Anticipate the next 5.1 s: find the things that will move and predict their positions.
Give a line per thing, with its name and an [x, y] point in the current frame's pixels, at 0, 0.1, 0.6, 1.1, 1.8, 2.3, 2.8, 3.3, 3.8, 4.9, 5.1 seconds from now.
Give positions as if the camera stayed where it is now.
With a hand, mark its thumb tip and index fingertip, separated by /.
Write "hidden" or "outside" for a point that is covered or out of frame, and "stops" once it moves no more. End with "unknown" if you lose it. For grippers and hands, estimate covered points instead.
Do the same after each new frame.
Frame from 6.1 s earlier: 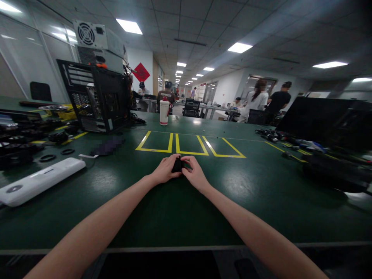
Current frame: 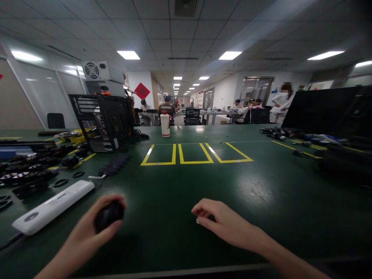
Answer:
black computer mouse: [109, 215] [153, 197] [186, 172] [184, 175] stops
left hand: [134, 214]/[135, 193] [156, 205]/[158, 186] [190, 180]/[190, 165] [190, 184]/[190, 165] [190, 183]/[189, 166] stops
right hand: [199, 218]/[193, 213] [187, 203]/[183, 199] [189, 171]/[188, 169] [189, 177]/[186, 168] [189, 176]/[186, 167] [189, 175]/[187, 171] [188, 177]/[186, 171] [188, 176]/[186, 170] [189, 174]/[188, 173] stops

